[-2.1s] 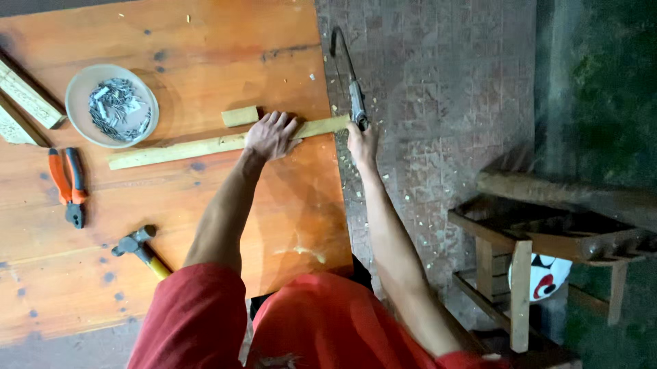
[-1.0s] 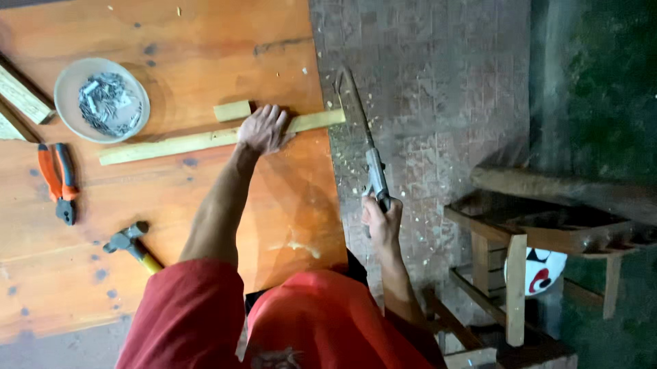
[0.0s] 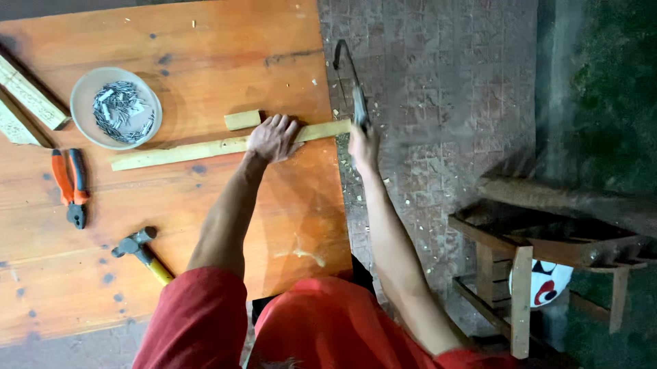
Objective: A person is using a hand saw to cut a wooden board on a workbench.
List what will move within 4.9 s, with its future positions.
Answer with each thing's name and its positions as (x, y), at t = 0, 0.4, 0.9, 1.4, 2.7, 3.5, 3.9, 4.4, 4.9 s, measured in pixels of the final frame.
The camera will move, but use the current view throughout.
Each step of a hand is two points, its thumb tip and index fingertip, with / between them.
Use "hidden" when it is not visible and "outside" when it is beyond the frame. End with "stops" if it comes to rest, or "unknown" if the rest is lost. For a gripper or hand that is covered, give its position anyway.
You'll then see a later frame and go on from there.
hacksaw with grey handle: (357, 94) (377, 155) (366, 112) (362, 97) (376, 147) (373, 159) (362, 113) (375, 155) (368, 129)
right hand: (352, 129)/(357, 138) (368, 194)/(372, 210) (356, 141)/(358, 155) (354, 126)/(355, 138) (368, 202)/(389, 212) (366, 199)/(366, 219) (355, 151)/(356, 171) (366, 194)/(365, 219) (356, 168)/(358, 186)

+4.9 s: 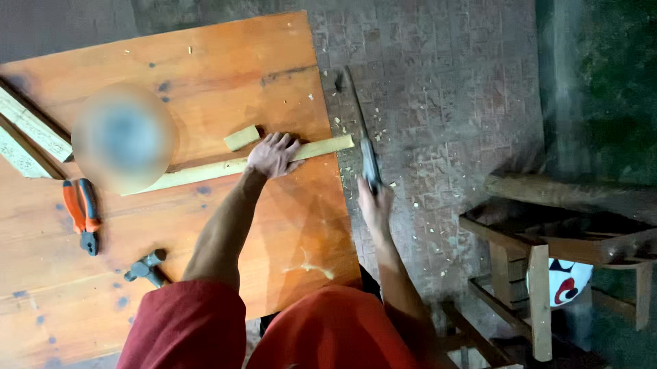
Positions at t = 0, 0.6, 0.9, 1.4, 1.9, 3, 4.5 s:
hacksaw with grey handle: (364, 138) (366, 129) (374, 159) (373, 160) (360, 114) (369, 153) (359, 113)
right hand: (355, 178)/(359, 195) (357, 167)/(360, 184) (363, 196)/(366, 216) (364, 205)/(367, 226) (355, 165)/(357, 178) (360, 197)/(368, 215) (357, 145)/(359, 159)

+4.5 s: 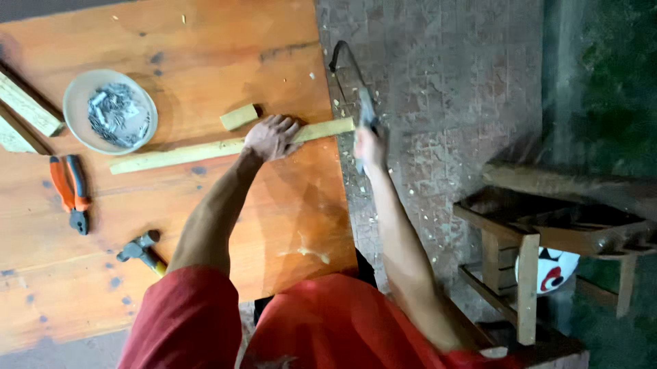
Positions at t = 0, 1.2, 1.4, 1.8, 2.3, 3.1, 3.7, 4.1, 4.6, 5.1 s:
hacksaw with grey handle: (363, 96) (378, 149) (372, 114) (364, 117) (364, 96) (361, 93) (365, 120) (364, 89) (373, 111) (384, 136)
right hand: (360, 130)/(362, 145) (365, 194)/(369, 212) (366, 155)/(367, 169) (352, 164)/(357, 179) (353, 128)/(355, 139) (358, 129)/(359, 141) (362, 159)/(367, 179) (347, 129)/(349, 149) (367, 142)/(370, 155) (377, 176)/(375, 200)

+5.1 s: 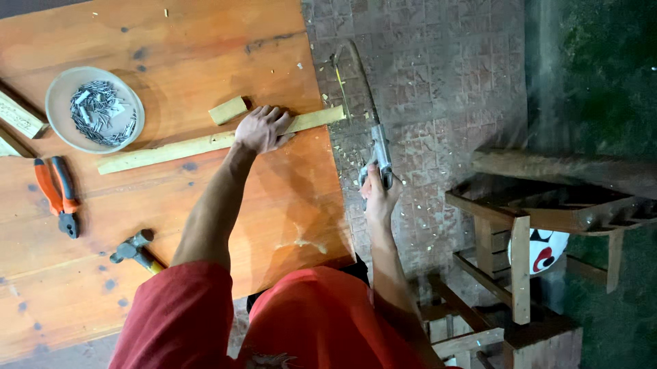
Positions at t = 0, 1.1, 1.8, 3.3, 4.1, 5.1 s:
hacksaw with grey handle: (375, 125) (375, 135) (365, 110) (355, 85) (373, 133) (355, 84)
right hand: (370, 165)/(369, 189) (368, 177)/(369, 201) (354, 150)/(358, 167) (347, 131)/(350, 140) (364, 179)/(368, 191) (351, 125)/(353, 136)

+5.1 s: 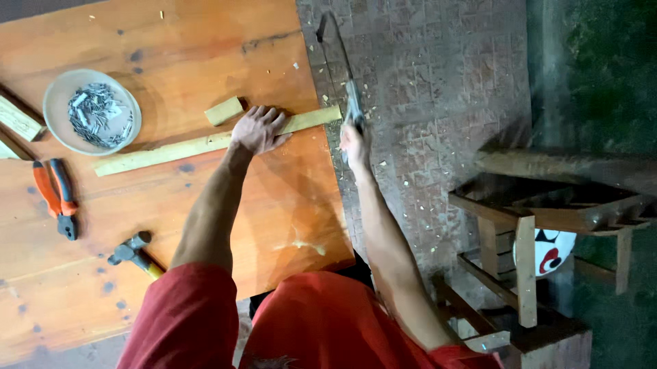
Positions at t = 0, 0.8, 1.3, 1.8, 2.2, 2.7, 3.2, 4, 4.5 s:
hacksaw with grey handle: (350, 84) (353, 96) (366, 123) (353, 130) (351, 91) (352, 106) (354, 112) (349, 95) (364, 136)
right hand: (346, 125)/(349, 137) (347, 149)/(352, 161) (356, 172)/(361, 183) (348, 184)/(354, 195) (349, 128)/(360, 139) (344, 141)/(351, 153) (348, 148)/(352, 161) (342, 129)/(343, 138) (350, 179)/(351, 196)

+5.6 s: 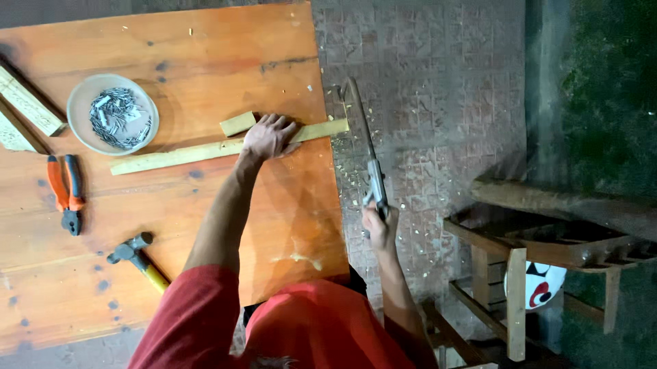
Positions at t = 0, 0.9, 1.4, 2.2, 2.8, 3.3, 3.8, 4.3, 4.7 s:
hacksaw with grey handle: (372, 157) (368, 150) (373, 153) (366, 129) (360, 111) (368, 113) (368, 162) (358, 116) (360, 120)
left hand: (302, 144)/(294, 127) (302, 148)/(295, 130) (301, 150)/(297, 134) (304, 148)/(299, 130) (303, 146)/(297, 130) (302, 145)/(298, 129) (302, 156)/(297, 138) stops
right hand: (363, 210)/(368, 225) (363, 195)/(365, 213) (384, 187)/(372, 211) (373, 150)/(366, 174) (374, 140)/(361, 168) (386, 132)/(373, 157) (378, 192)/(364, 218) (366, 136)/(355, 163) (368, 134)/(357, 159)

